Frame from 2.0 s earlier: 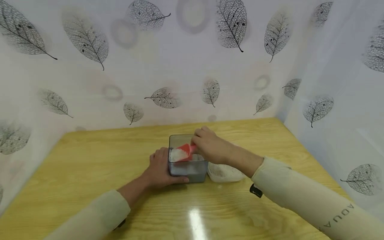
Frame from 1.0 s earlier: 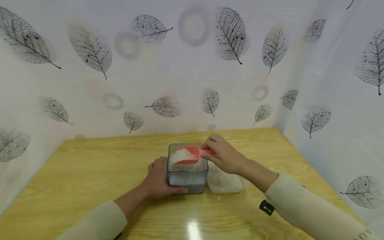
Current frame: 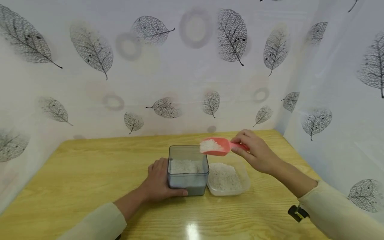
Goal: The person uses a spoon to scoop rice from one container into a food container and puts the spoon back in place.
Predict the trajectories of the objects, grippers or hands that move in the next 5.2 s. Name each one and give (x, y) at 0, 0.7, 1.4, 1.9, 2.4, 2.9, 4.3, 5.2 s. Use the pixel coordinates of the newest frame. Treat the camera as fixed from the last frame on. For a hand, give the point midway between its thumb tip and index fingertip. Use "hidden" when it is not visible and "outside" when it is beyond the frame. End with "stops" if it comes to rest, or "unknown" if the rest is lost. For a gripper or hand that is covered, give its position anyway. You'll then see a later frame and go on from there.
red plastic scoop: (220, 147) (245, 154) (253, 157) (254, 157) (241, 144) (218, 140) (193, 169) (191, 170)
right hand: (232, 148) (255, 155) (262, 157) (263, 156) (251, 144) (228, 136) (198, 163) (196, 170)

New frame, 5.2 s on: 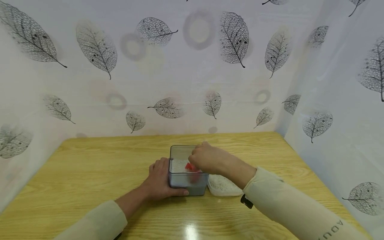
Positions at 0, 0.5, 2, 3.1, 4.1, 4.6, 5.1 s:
red plastic scoop: (192, 169) (190, 168) (187, 167) (186, 164) (194, 157) (205, 148) (225, 150)
right hand: (197, 170) (193, 168) (191, 167) (192, 162) (204, 155) (216, 147) (235, 150)

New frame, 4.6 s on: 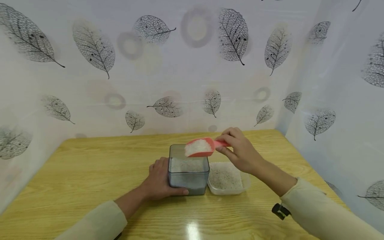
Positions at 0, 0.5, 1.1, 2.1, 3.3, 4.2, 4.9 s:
red plastic scoop: (204, 147) (224, 149) (239, 160) (241, 174) (256, 171) (254, 167) (246, 168)
right hand: (215, 146) (235, 149) (250, 162) (250, 173) (268, 170) (264, 167) (256, 169)

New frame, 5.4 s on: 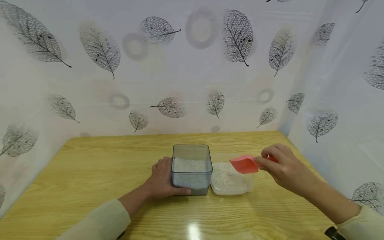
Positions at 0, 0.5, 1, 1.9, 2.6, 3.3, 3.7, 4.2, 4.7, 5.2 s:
red plastic scoop: (248, 164) (239, 151) (212, 154) (191, 163) (188, 166) (185, 166) (186, 164) (186, 162) (187, 157) (190, 156)
right hand: (257, 164) (251, 150) (224, 152) (196, 160) (192, 167) (189, 163) (190, 160) (192, 158) (195, 154) (200, 154)

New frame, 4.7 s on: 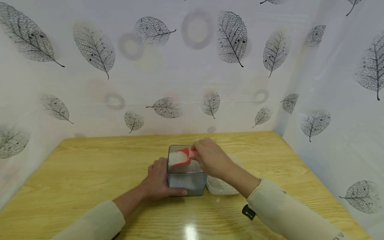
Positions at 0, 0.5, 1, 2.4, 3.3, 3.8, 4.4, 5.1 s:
red plastic scoop: (183, 157) (186, 156) (191, 154) (219, 153) (228, 161) (226, 162) (224, 164) (227, 174)
right hand: (190, 154) (196, 154) (202, 152) (230, 153) (238, 163) (236, 163) (233, 162) (234, 171)

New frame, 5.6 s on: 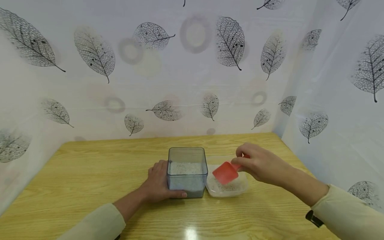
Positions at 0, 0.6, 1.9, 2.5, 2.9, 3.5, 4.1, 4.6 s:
red plastic scoop: (227, 172) (229, 146) (194, 172) (191, 174) (190, 173) (186, 172) stops
right hand: (234, 168) (241, 143) (196, 168) (193, 170) (193, 171) (190, 171) (189, 170) (189, 167)

